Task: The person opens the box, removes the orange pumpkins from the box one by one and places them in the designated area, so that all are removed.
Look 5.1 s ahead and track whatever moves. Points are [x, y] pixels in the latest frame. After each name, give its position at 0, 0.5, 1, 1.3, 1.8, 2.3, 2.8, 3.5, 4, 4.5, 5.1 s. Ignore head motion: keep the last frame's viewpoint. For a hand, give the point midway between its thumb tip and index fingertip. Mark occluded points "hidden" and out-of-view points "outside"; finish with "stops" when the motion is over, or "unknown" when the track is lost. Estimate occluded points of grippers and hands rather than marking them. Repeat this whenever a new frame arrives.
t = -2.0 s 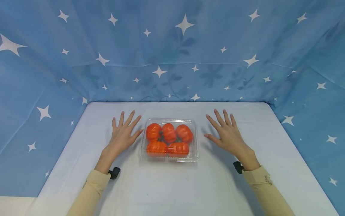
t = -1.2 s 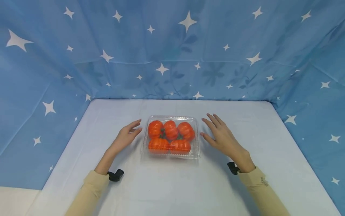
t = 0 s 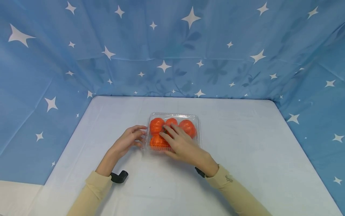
right hand: [163, 143] [158, 146] [160, 145] [162, 145] [172, 146] [184, 145] [194, 140] [199, 144] [200, 141] [204, 126] [204, 107]

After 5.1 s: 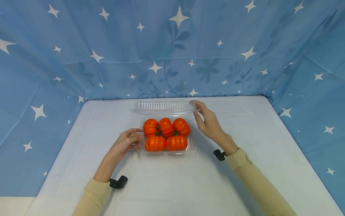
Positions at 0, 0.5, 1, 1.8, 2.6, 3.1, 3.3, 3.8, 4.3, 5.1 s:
clear plastic clamshell box: [166, 129] [166, 126] [165, 126] [165, 131] [166, 135] stops
right hand: [196, 107] [194, 97] [192, 93] [190, 95] [191, 106] [191, 110] [192, 111] [196, 113] [190, 123] [182, 143]

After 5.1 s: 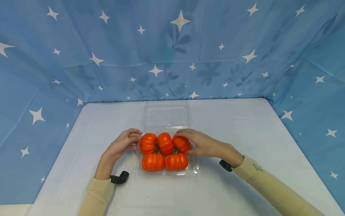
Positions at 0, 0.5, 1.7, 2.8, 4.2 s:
small orange pumpkin: [182, 143] [181, 143] [182, 141] [191, 137] [202, 121]
right hand: [183, 145] [181, 146] [182, 144] [196, 138] [209, 120]

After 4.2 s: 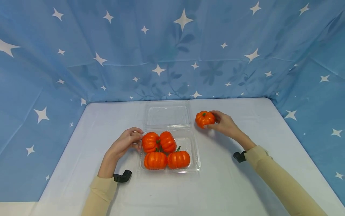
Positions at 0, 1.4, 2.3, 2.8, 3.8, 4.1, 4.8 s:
right hand: [211, 119] [214, 116] [204, 126] [187, 140] [177, 156] [179, 159] [181, 157]

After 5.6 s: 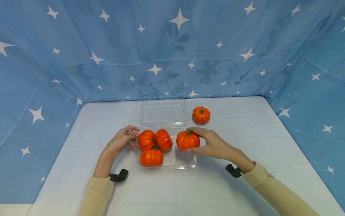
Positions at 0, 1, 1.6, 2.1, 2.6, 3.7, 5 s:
small orange pumpkin: [188, 140] [203, 132] [196, 131] [195, 130] [194, 127] stops
right hand: [190, 141] [206, 131] [198, 132] [198, 130] [198, 128] [181, 131] [164, 137]

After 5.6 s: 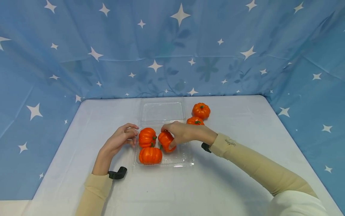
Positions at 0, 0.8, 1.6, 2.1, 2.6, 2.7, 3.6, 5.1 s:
small orange pumpkin: [167, 141] [172, 142] [175, 136] [183, 130] [196, 124] [200, 123] [217, 119] [214, 125]
right hand: [168, 141] [174, 141] [180, 136] [189, 131] [203, 125] [207, 123] [223, 120] [219, 125]

